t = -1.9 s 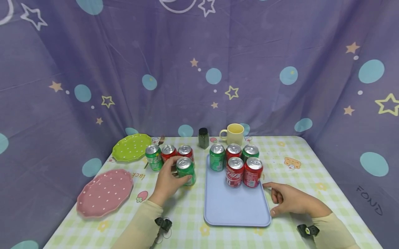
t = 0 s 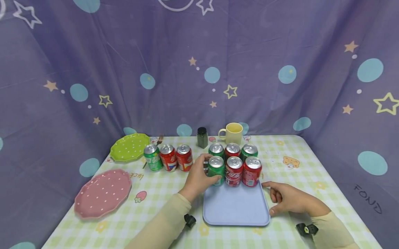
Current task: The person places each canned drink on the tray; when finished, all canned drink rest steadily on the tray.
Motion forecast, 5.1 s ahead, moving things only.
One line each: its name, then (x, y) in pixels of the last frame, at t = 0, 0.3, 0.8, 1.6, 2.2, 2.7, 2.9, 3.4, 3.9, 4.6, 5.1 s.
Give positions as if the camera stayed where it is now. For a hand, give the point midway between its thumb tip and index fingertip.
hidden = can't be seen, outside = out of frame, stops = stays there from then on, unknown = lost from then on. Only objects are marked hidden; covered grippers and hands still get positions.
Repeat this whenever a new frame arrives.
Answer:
green Sprite can: (153, 158) (153, 158) (153, 158) (153, 158) (148, 155) (136, 141) (142, 140) (172, 152) (214, 172) (241, 192) (254, 191)
left hand: (212, 166) (212, 166) (187, 144) (150, 152) (144, 149) (132, 135) (136, 133) (169, 148) (212, 170) (239, 189) (253, 188)

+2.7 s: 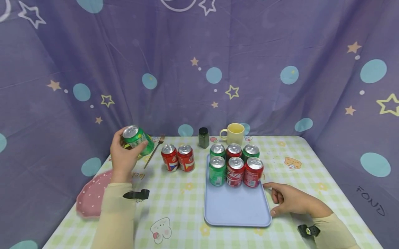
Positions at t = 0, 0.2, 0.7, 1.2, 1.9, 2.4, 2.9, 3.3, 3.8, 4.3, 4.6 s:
green Sprite can: (138, 140) (144, 140) (174, 152) (216, 172) (242, 192) (255, 191) stops
left hand: (134, 134) (138, 133) (171, 148) (213, 170) (241, 190) (255, 188) (255, 185) (256, 185) (251, 183) (197, 147) (166, 139)

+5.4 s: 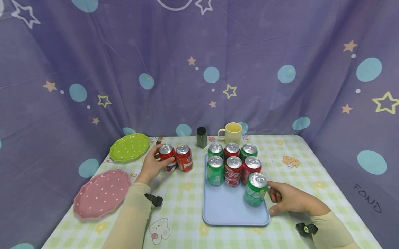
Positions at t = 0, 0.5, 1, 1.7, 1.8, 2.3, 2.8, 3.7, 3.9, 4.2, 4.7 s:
red Pepsi can: (168, 158) (163, 154) (172, 148) (213, 173) (218, 176) (232, 188) (236, 190) stops
left hand: (165, 150) (159, 145) (166, 140) (211, 168) (216, 173) (230, 184) (234, 185) (227, 178) (209, 159) (182, 146) (179, 151)

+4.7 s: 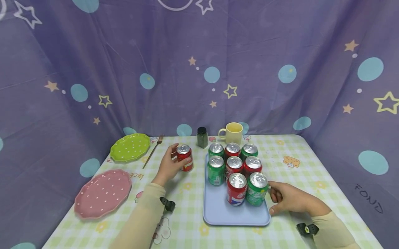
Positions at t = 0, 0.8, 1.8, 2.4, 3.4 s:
red Pepsi can: (185, 158) (184, 158) (191, 171) (210, 187) (217, 189)
left hand: (180, 151) (181, 154) (188, 165) (207, 182) (213, 183)

